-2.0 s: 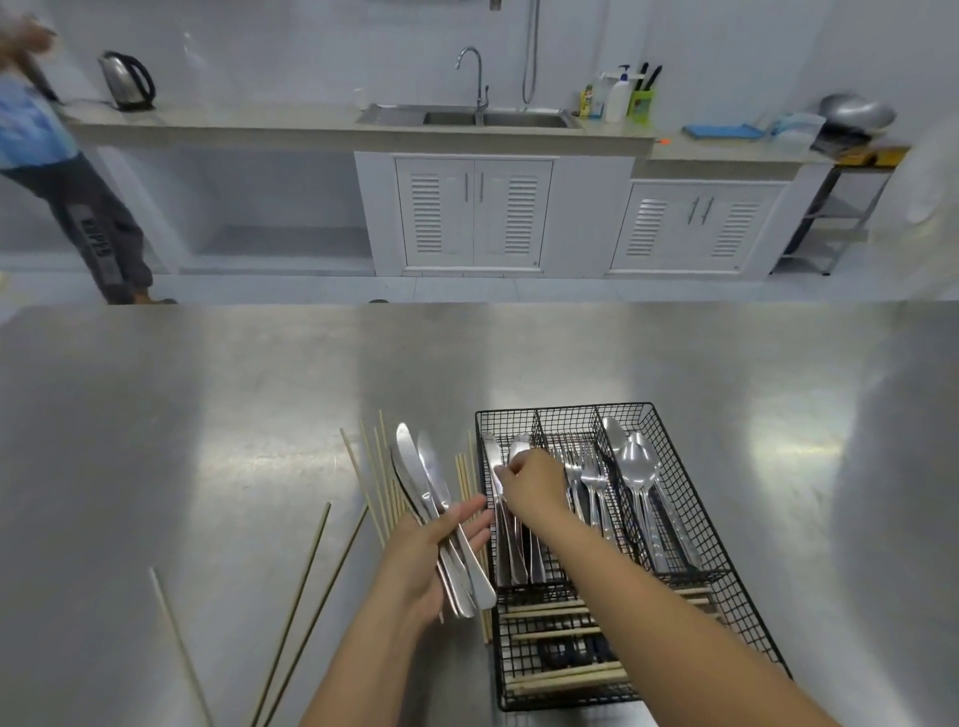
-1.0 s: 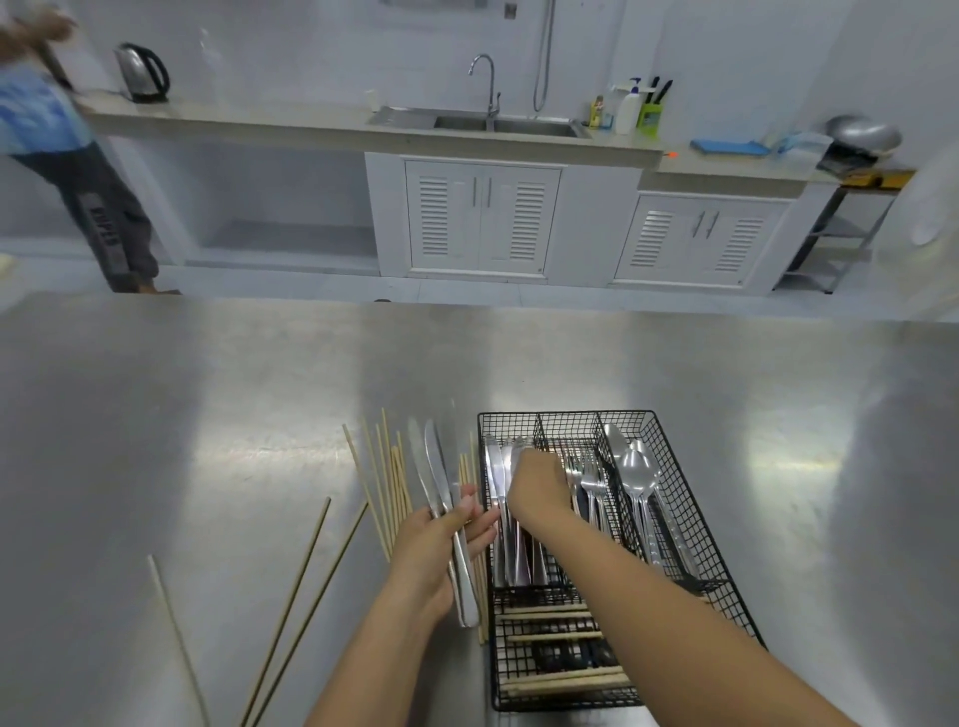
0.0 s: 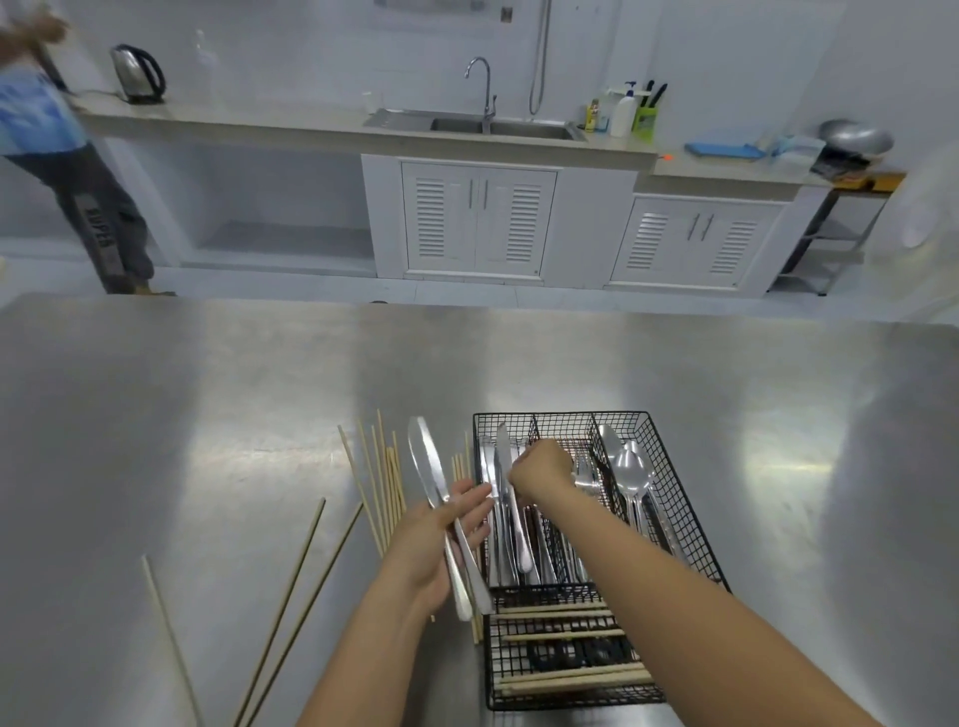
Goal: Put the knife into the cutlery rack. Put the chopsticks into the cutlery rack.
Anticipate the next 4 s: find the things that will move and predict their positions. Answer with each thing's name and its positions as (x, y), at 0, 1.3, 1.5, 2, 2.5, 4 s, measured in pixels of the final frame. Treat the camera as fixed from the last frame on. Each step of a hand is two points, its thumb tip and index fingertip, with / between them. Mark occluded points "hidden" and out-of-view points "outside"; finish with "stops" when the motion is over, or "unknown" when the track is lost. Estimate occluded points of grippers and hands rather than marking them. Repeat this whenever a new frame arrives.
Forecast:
silver table knife: (453, 514) (501, 505) (491, 507) hidden hidden hidden
silver table knife: (441, 519) (442, 535) (441, 539) (510, 506) (535, 486) (521, 510)
left hand: (472, 497)/(478, 484) (442, 514)/(462, 506) (446, 520)/(458, 506) (521, 495)/(510, 486) (421, 517)/(431, 517) (227, 606)/(151, 638)
right hand: (519, 470)/(518, 467) (494, 466)/(499, 469) (481, 475)/(492, 482) (503, 442)/(500, 450) (538, 446)/(532, 451) (395, 517)/(439, 478)

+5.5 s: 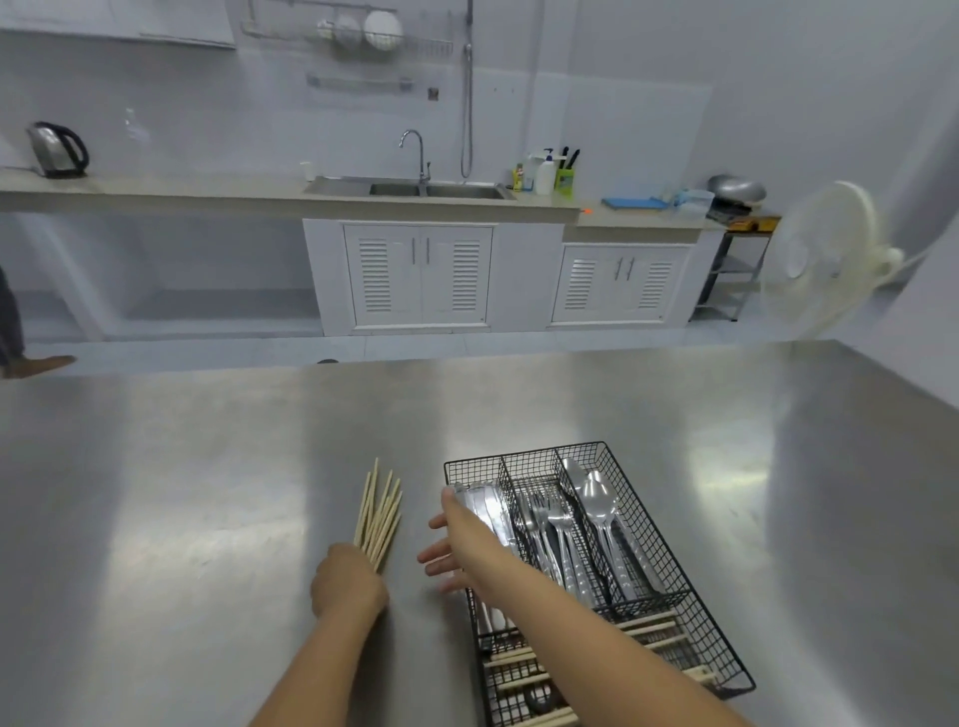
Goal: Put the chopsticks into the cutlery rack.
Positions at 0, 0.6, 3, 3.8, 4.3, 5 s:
bunch of wooden chopsticks: (370, 532) (382, 536) (465, 519) (607, 652) (595, 667) (593, 653)
left hand: (362, 586)/(348, 574) (360, 597)/(362, 601) (454, 542)/(457, 564) (611, 675)/(593, 651) (607, 691)/(575, 640) (622, 704)/(543, 605)
right hand: (445, 489)/(428, 529) (473, 494)/(444, 537) (484, 440)/(475, 381) (632, 684)/(638, 665) (619, 686)/(601, 634) (627, 645)/(612, 589)

